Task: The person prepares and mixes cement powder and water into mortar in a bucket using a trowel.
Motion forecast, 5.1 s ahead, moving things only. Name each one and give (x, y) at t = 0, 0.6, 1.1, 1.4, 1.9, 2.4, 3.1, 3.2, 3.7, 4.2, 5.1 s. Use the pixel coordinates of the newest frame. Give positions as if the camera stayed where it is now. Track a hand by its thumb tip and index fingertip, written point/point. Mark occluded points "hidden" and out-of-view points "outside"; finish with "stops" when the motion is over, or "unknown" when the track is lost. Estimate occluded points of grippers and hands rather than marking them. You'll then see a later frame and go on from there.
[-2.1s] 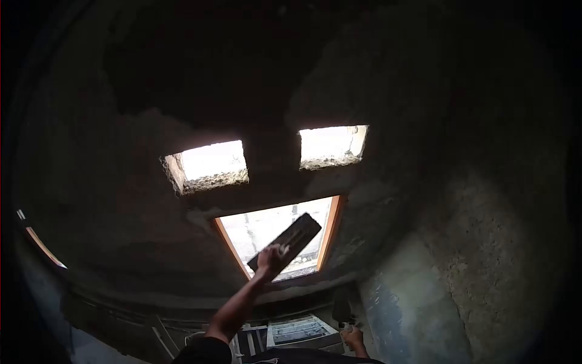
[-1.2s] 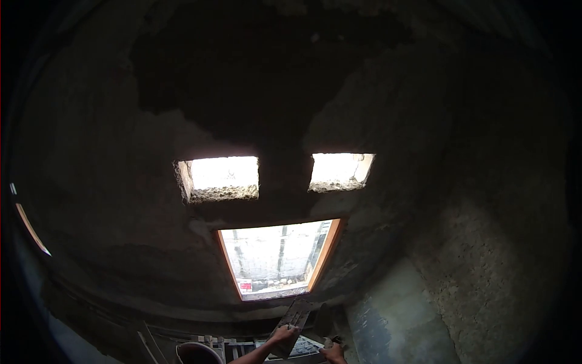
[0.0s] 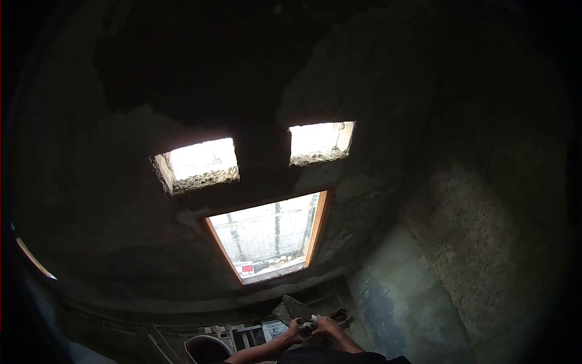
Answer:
rectangular plastering float: (296, 321) (293, 325) (305, 336) (303, 338) (302, 340) (303, 341) (305, 343) (305, 343) (308, 340) stops
pointed trowel with wooden handle: (301, 312) (299, 315) (311, 330) (310, 333) (309, 333) (310, 334) (310, 336) (309, 335) (312, 333) stops
left hand: (302, 317)/(312, 323) (307, 325)/(311, 331) (293, 322)/(298, 329) (289, 325)/(293, 331) (282, 327)/(284, 332) (281, 341)/(275, 341) (285, 354)/(274, 342) (285, 353)/(274, 342) (289, 352)/(280, 341) (293, 346)/(281, 342) (297, 355)/(282, 342)
right hand: (311, 334)/(318, 320) (312, 339)/(315, 323) (321, 333)/(326, 337) (320, 339)/(325, 338) (325, 347)/(326, 336) (325, 339)/(327, 337) (326, 349)/(328, 337) (325, 348)/(327, 337) (327, 346)/(329, 335) stops

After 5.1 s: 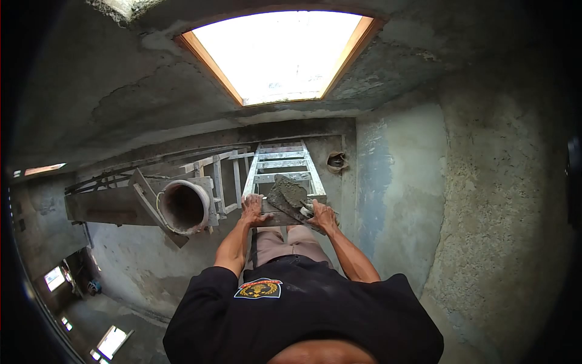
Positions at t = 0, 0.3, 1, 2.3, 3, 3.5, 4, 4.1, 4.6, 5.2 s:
rectangular plastering float: (292, 202) (291, 202) (288, 182) (230, 164) (266, 133) (262, 127) (275, 118) (265, 120) (211, 169) (201, 202)
pointed trowel with wooden handle: (297, 198) (297, 198) (280, 162) (220, 129) (244, 105) (336, 148) (295, 109) (299, 126) (294, 136) (278, 143)
cement-stained orange bucket: (185, 207) (185, 207) (185, 207) (194, 189) (253, 165) (236, 166) (279, 158) (285, 156) (277, 168) (267, 174)
left hand: (272, 217)/(260, 196) (273, 217)/(261, 195) (240, 197)/(231, 193) (188, 176)/(197, 179) (256, 137)/(261, 137) (234, 136)/(244, 128) (245, 122)/(259, 119) (242, 122)/(259, 118) (210, 174)/(206, 176) (188, 212)/(182, 211)
right hand: (309, 220)/(315, 207) (308, 220)/(316, 206) (283, 192)/(296, 179) (221, 171)/(238, 158) (258, 154)/(270, 134) (317, 162)/(320, 165) (273, 168)/(276, 156) (284, 163)/(285, 156) (280, 168)/(289, 170) (270, 175)/(280, 177)

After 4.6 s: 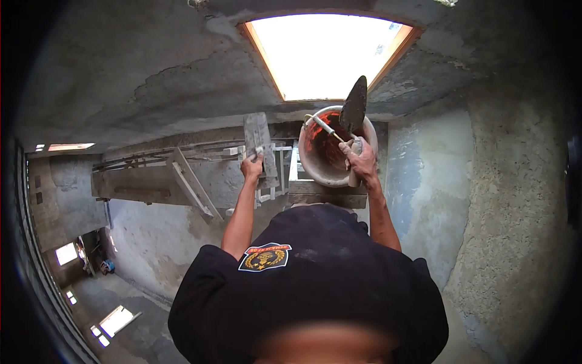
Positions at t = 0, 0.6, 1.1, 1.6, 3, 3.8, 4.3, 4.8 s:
rectangular plastering float: (260, 150) (242, 184) stops
pointed trowel with wooden handle: (355, 118) (340, 123) (342, 122) (343, 124) (436, 166) (420, 185) (410, 190) (399, 215)
cement-stained orange bucket: (336, 147) (325, 151) (325, 152) (334, 158) (407, 187) (412, 192) (409, 191) (404, 190)
left hand: (263, 153)/(256, 155) (230, 192)/(222, 190) (281, 174)/(277, 174) (316, 153)/(305, 132) (340, 170)/(339, 163) (395, 186)/(398, 167) (399, 205)/(407, 185) (385, 219)/(391, 207)
right hand: (341, 145)/(348, 148) (331, 150)/(339, 154) (332, 151)/(340, 154) (341, 163)/(348, 152) (416, 197)/(423, 197) (414, 213)/(418, 211) (406, 221)/(409, 214) (402, 223)/(397, 227)

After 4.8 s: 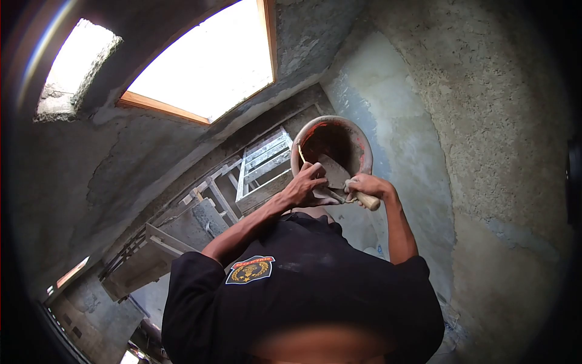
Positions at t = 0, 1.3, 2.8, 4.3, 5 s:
pointed trowel with wooden handle: (342, 182) (340, 180) (327, 130) (339, 208) (351, 224)
cement-stained orange bucket: (331, 157) (326, 163) (316, 113) (334, 194) (349, 210)
left hand: (326, 196)/(324, 182) (256, 134)/(249, 128) (264, 181)/(262, 188) (267, 179)/(263, 181) (269, 179)/(262, 181)
right hand: (349, 189)/(348, 194) (338, 168)/(351, 177) (337, 126)/(341, 135) (386, 215)/(380, 212) (390, 231)/(383, 236)

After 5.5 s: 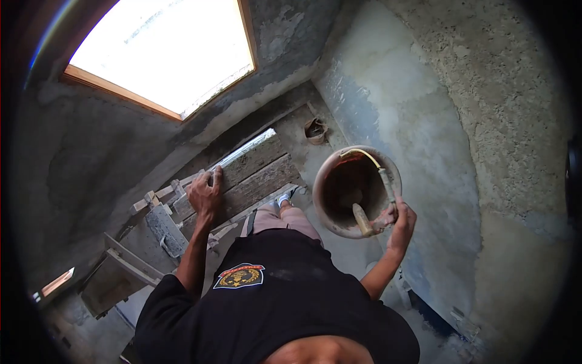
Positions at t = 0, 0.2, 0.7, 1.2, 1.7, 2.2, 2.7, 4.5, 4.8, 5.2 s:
pointed trowel with wooden handle: (357, 209) (350, 200) (346, 190) (340, 194) (339, 199) (339, 195) (340, 198) hidden hidden (306, 248)
cement-stained orange bucket: (356, 191) (350, 182) (343, 175) (336, 182) (337, 187) (338, 184) (338, 188) hidden hidden (300, 245)
left hand: (219, 168)/(213, 176) (217, 168)/(211, 174) (217, 171)/(211, 174) (216, 175)/(203, 171) (230, 172)/(202, 160) (256, 180)/(252, 185) (262, 175)/(255, 185) unknown
right hand: (402, 197)/(392, 214) (384, 187)/(383, 206) (376, 177)/(374, 192) (374, 193)/(371, 203) (376, 192)/(373, 201) (379, 194)/(374, 202) (382, 193)/(378, 199) unknown

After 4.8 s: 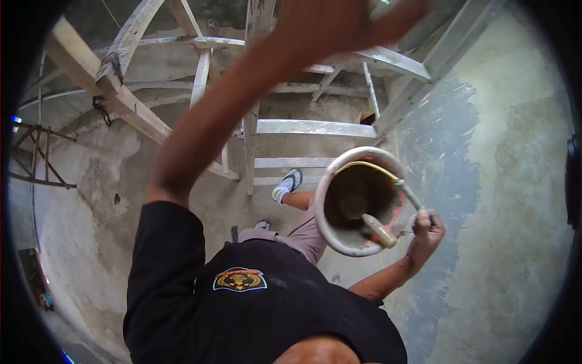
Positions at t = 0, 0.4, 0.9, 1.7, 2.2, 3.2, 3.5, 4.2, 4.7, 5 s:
pointed trowel with wooden handle: hidden (328, 271) (299, 295) (140, 294) (98, 272) (54, 252) (47, 247) (36, 237) (31, 244) (31, 243)
cement-stained orange bucket: hidden (321, 258) (287, 289) (131, 290) (93, 273) (52, 252) (46, 248) (35, 239) (31, 246) (31, 246)

